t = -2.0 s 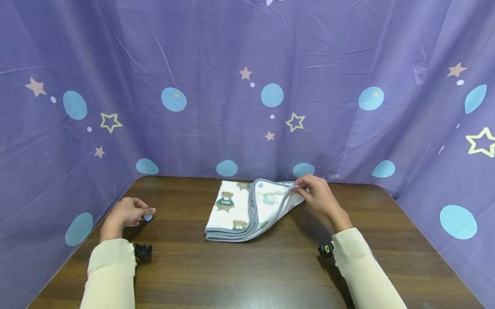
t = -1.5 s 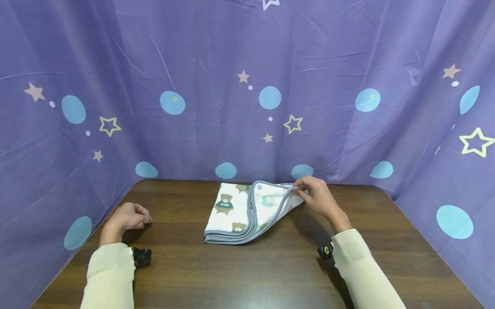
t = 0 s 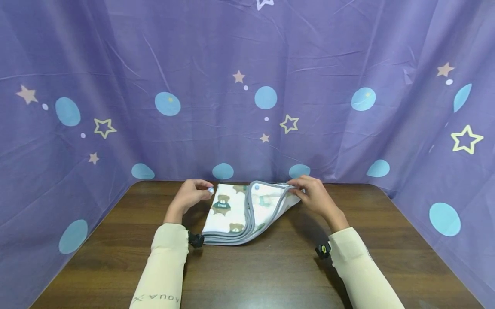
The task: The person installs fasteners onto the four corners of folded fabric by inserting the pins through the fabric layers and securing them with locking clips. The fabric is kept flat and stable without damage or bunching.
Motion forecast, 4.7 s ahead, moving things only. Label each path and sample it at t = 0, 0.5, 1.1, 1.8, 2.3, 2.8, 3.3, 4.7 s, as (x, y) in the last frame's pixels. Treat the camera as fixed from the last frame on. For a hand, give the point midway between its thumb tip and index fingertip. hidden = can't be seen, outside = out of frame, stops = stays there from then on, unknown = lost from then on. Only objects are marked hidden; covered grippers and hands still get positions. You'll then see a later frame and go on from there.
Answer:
small round light-blue locking clip: (211, 191) (245, 186) (268, 185) (277, 184) (277, 186) (278, 187) (280, 190) (287, 195)
left hand: (206, 190) (240, 187) (264, 185) (273, 184) (272, 186) (273, 188) (275, 192) (251, 193)
right hand: (283, 188) (282, 190) (281, 193) (279, 196) (278, 196) (280, 195) (281, 194) (288, 199)

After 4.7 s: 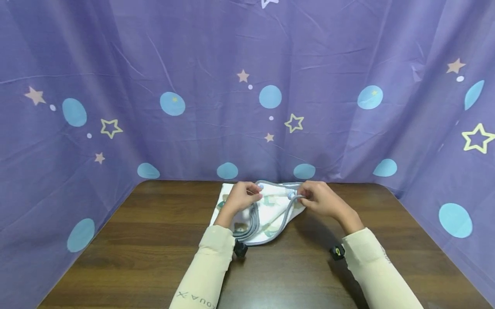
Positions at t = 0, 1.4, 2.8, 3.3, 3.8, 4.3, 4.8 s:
small round light-blue locking clip: (292, 195) (310, 229) stops
left hand: (255, 193) (214, 209) stops
right hand: (293, 199) (318, 232) (311, 223) (285, 206) (260, 191) (253, 189) (249, 192)

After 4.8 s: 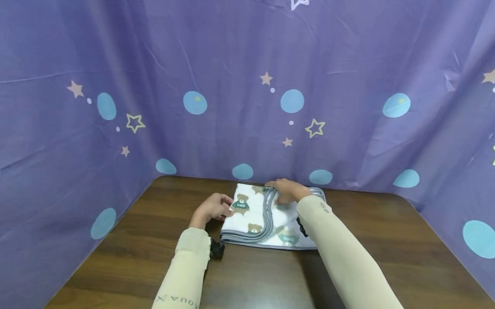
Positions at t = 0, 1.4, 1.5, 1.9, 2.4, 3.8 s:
right hand: (264, 194) (276, 192) (278, 191) (290, 193) (314, 208) (325, 237)

